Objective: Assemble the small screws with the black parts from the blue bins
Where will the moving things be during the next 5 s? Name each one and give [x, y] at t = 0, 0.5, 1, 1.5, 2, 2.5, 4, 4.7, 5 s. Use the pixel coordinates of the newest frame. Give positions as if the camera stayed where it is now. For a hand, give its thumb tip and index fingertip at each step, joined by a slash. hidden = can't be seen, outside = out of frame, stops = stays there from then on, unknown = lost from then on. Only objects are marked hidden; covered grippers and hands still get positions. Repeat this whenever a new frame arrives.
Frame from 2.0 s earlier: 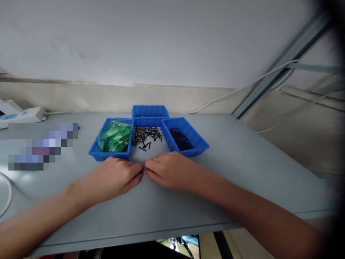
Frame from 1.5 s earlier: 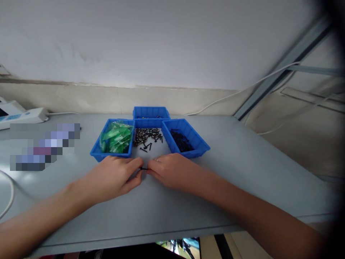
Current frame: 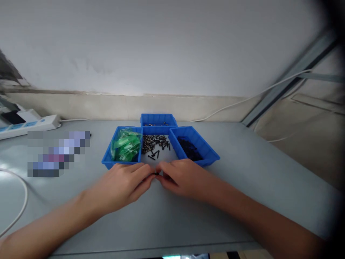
small black screw: [156, 174] [156, 176] [158, 186] [160, 173] [157, 169] [156, 171] [156, 176] stops
left hand: [151, 178]/[150, 179] [151, 181]/[145, 186] [151, 183]/[147, 186] [154, 181]/[151, 185] [155, 182]/[148, 185] [155, 183]/[146, 186] [154, 180]/[149, 184] [154, 179]/[148, 182] [152, 180]/[146, 185]
right hand: [160, 178]/[162, 177] [162, 180]/[163, 178] [161, 191]/[161, 189] [163, 174]/[163, 175] [160, 179]/[163, 180] [163, 181]/[161, 183] [166, 179]/[163, 181] [164, 177]/[162, 177] [164, 177]/[162, 176]

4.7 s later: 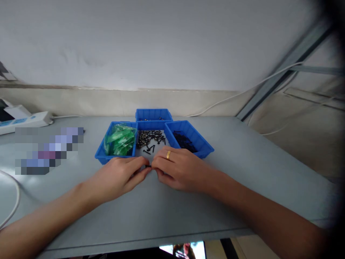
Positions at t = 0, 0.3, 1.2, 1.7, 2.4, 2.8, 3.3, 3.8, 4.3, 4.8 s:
left hand: [148, 171]/[142, 175] [146, 172]/[141, 178] [150, 171]/[150, 172] [148, 174]/[146, 175] [144, 170]/[143, 169] [147, 171]/[151, 170] [148, 173]/[146, 173] [149, 176]/[147, 176] [147, 176]/[141, 180] [147, 176]/[144, 180]
right hand: [158, 169]/[156, 169] [159, 170]/[156, 169] [154, 171]/[157, 173] [156, 174]/[158, 175] [154, 167]/[155, 169] [154, 168]/[157, 173] [157, 172]/[158, 174] [152, 172]/[156, 177] [153, 175]/[159, 175] [154, 177]/[154, 176]

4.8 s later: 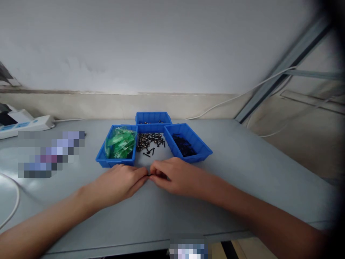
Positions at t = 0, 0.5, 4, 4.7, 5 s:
small black screw: [147, 155] [147, 155] [153, 160] [151, 165] [150, 167]
right hand: [154, 179]/[155, 179] [158, 179]/[158, 179] [154, 168]/[153, 170] [156, 171]/[156, 177] [154, 172]/[155, 176]

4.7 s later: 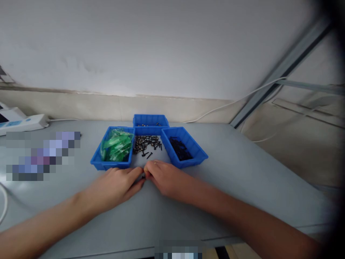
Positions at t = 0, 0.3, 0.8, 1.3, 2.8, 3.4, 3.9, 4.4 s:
small black screw: [147, 168] [146, 171] [144, 175] [144, 174] [145, 177] [146, 175] stops
right hand: [151, 175]/[151, 181] [150, 175]/[150, 180] [149, 177]/[151, 179] [150, 177]/[152, 179] [150, 180]/[151, 179] [152, 177]/[153, 179] [145, 184]/[150, 181] [151, 177]/[152, 179]

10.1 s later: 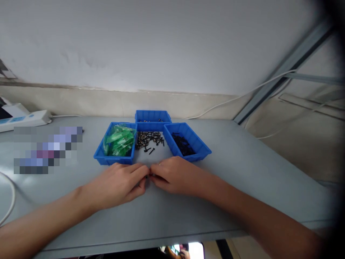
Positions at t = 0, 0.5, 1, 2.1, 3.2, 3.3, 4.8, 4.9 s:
right hand: [153, 179]/[156, 179] [152, 176]/[155, 175] [153, 174]/[157, 177] [153, 174]/[155, 176] [152, 171]/[158, 173] [152, 169]/[158, 171] [149, 172]/[151, 173] [149, 172]/[150, 172]

